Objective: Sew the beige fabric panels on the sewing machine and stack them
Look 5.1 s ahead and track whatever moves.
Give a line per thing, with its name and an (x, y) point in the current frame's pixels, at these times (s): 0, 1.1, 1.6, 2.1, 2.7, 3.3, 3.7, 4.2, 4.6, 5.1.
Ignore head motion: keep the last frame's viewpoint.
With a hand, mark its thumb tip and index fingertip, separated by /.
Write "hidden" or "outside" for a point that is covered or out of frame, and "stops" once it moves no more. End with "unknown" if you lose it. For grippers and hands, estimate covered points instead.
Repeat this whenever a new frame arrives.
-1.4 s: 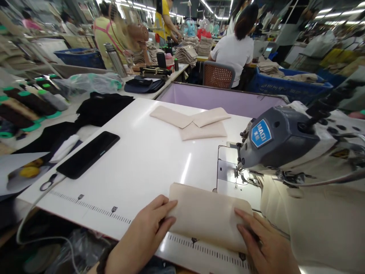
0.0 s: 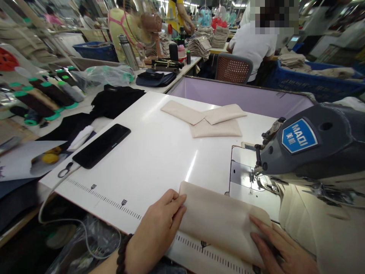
beige fabric panel: (221, 221) (216, 218) (215, 217) (215, 215) (219, 220) (218, 216) (240, 185) (246, 176) (244, 174) (244, 173)
right hand: (255, 238)/(250, 220) (260, 232)/(248, 219) (257, 230)/(245, 215) (261, 234)/(256, 219) (219, 232)/(223, 204) (221, 235)/(224, 204) (267, 222)/(252, 210) (273, 204)/(260, 198) (272, 205)/(256, 192) (271, 203)/(255, 190)

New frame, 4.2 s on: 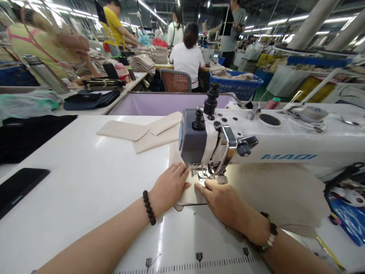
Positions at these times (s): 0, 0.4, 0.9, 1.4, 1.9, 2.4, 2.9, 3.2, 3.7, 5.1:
beige fabric panel: (187, 175) (185, 174) (185, 173) (182, 168) (180, 161) (180, 157) (157, 189) (159, 195) (161, 185) hidden
left hand: (190, 184)/(190, 173) (189, 181)/(188, 175) (189, 180)/(188, 176) (192, 196)/(192, 198) (191, 183)/(191, 186) (189, 178)/(191, 181) (196, 202)/(190, 195) (193, 210)/(191, 210) (192, 195)/(196, 198) unknown
right hand: (207, 191)/(199, 191) (208, 192)/(196, 187) (207, 191)/(195, 185) (206, 199)/(197, 196) (208, 190)/(196, 179) (208, 190)/(197, 180) (208, 193)/(197, 184) (207, 201)/(200, 201) (207, 198)/(198, 195) (209, 193)/(196, 182)

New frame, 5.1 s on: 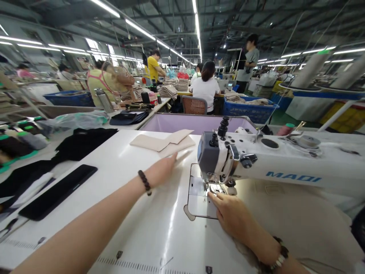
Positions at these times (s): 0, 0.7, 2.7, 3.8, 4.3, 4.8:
beige fabric panel: hidden (197, 183) (197, 169) (182, 190) (182, 190) (183, 176)
right hand: (221, 207)/(209, 195) (219, 208)/(210, 203) (220, 206)/(207, 194) (219, 208)/(209, 203) (218, 216)/(214, 220) (219, 205)/(208, 196)

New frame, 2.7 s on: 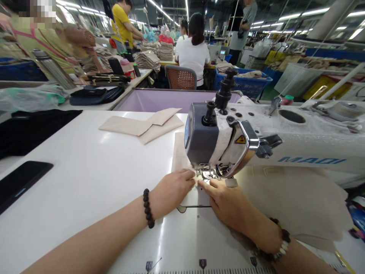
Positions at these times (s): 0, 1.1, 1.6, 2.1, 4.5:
beige fabric panel: (184, 160) (162, 192) (162, 192) (164, 171) (163, 140)
left hand: (196, 186)/(196, 188) (199, 211)/(194, 199) unknown
right hand: (213, 194)/(198, 181) (212, 197)/(201, 192) (211, 207)/(206, 210) (212, 193)/(199, 183) unknown

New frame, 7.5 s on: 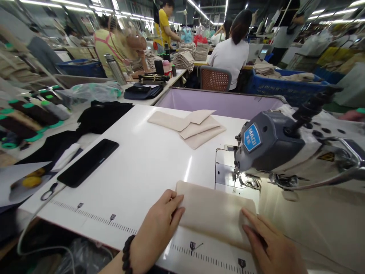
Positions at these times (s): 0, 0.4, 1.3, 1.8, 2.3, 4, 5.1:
beige fabric panel: (213, 213) (212, 213) (211, 209) (210, 209) (214, 210) (213, 182) (227, 174)
left hand: (179, 206)/(186, 201) (180, 205)/(186, 201) (185, 205)/(184, 196) (187, 205)/(184, 196) (190, 210)/(201, 199) (213, 198)/(216, 175) (231, 184)/(227, 176)
right hand: (246, 229)/(241, 212) (245, 227)/(240, 211) (251, 222)/(239, 207) (249, 221)/(238, 206) (247, 220)/(239, 205) (232, 207)/(227, 198) (251, 205)/(239, 197)

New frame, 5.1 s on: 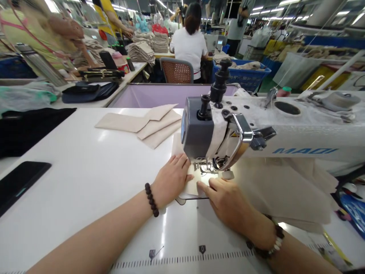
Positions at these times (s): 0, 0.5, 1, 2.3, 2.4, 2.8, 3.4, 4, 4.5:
beige fabric panel: (187, 167) (187, 166) (184, 162) (158, 170) (159, 191) (158, 190) (161, 168) (161, 160) (151, 154)
left hand: (192, 176)/(188, 170) (192, 174)/(188, 171) (194, 191)/(194, 191) (197, 190)/(191, 183) (198, 200)/(192, 189) (195, 205)/(196, 206) (192, 183)/(198, 180) (189, 174)/(195, 167) (149, 149)/(162, 132)
right hand: (210, 192)/(200, 188) (208, 190)/(199, 185) (208, 192)/(202, 192) (209, 188)/(199, 181) (209, 190)/(200, 185) (210, 202)/(204, 205) (210, 188)/(198, 179) (211, 188)/(198, 178) (211, 188)/(200, 181)

